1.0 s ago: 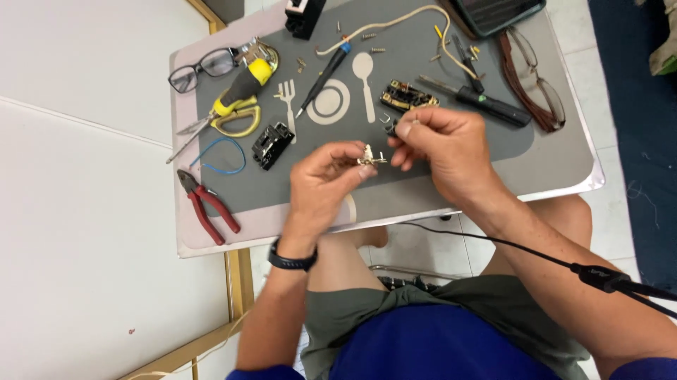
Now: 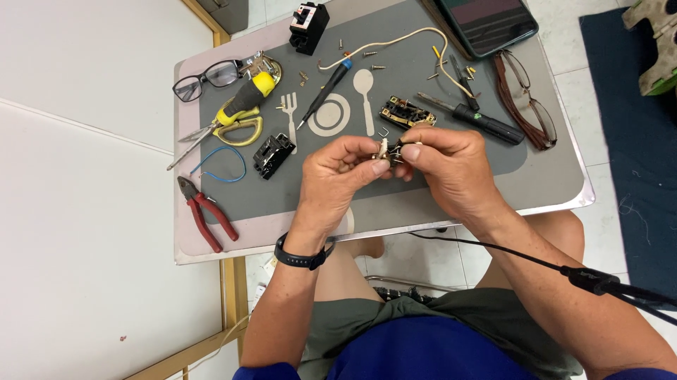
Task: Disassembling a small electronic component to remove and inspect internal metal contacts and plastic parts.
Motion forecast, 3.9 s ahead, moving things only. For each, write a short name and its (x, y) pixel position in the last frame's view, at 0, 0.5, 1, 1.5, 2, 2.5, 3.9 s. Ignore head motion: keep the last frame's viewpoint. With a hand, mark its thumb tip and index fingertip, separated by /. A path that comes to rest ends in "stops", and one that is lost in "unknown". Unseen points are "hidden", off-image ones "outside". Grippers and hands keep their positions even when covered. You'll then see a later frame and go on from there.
small metal bracket mechanism with white plastic piece: (384, 153) (376, 157) (373, 155) (375, 152) (378, 143) (360, 159) (376, 162)
small black plastic lever with white tip: (402, 150) (401, 158) (397, 158) (387, 160) (395, 150) (373, 155) (374, 136)
left hand: (385, 165)/(377, 147) (382, 169)/(371, 153) (378, 168)/(366, 134) (368, 167)/(366, 128) (365, 151)/(366, 135) (370, 167)/(360, 140) (369, 149)/(376, 142)
right hand: (402, 151)/(400, 144) (391, 172)/(395, 158) (390, 167)/(393, 159) (391, 163)/(387, 159) (392, 158)/(391, 154) (380, 163)/(377, 157) (384, 149)/(359, 122)

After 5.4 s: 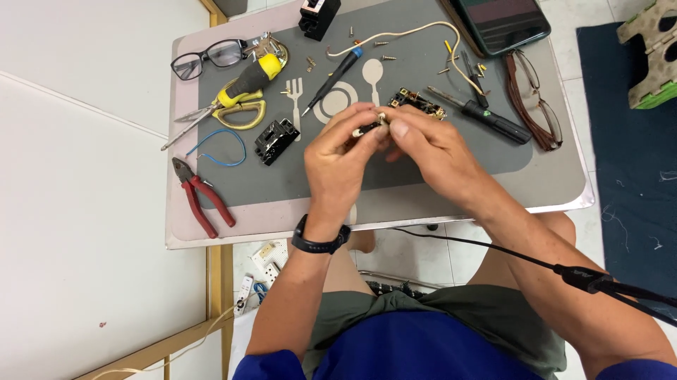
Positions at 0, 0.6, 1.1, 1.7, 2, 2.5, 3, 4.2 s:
small metal bracket mechanism with white plastic piece: (382, 119) (390, 119) (398, 120) (397, 125) (401, 123) (404, 127) (415, 117) (410, 127)
small black plastic lever with white tip: (366, 129) (407, 136) (397, 107) (405, 112) (416, 116) (412, 125) (426, 115) (422, 125)
left hand: (384, 130)/(376, 114) (408, 130)/(406, 118) (400, 120)/(391, 105) (402, 133)/(404, 106) (403, 134)/(409, 96) (409, 138)/(426, 102) (418, 127)/(421, 85) (398, 139)/(408, 110)
right hand: (394, 124)/(372, 116) (402, 149)/(387, 95) (411, 128)/(401, 96) (413, 132)/(414, 109) (410, 134)/(412, 115) (415, 133)/(409, 130) (424, 121)/(420, 118) (419, 137)/(422, 125)

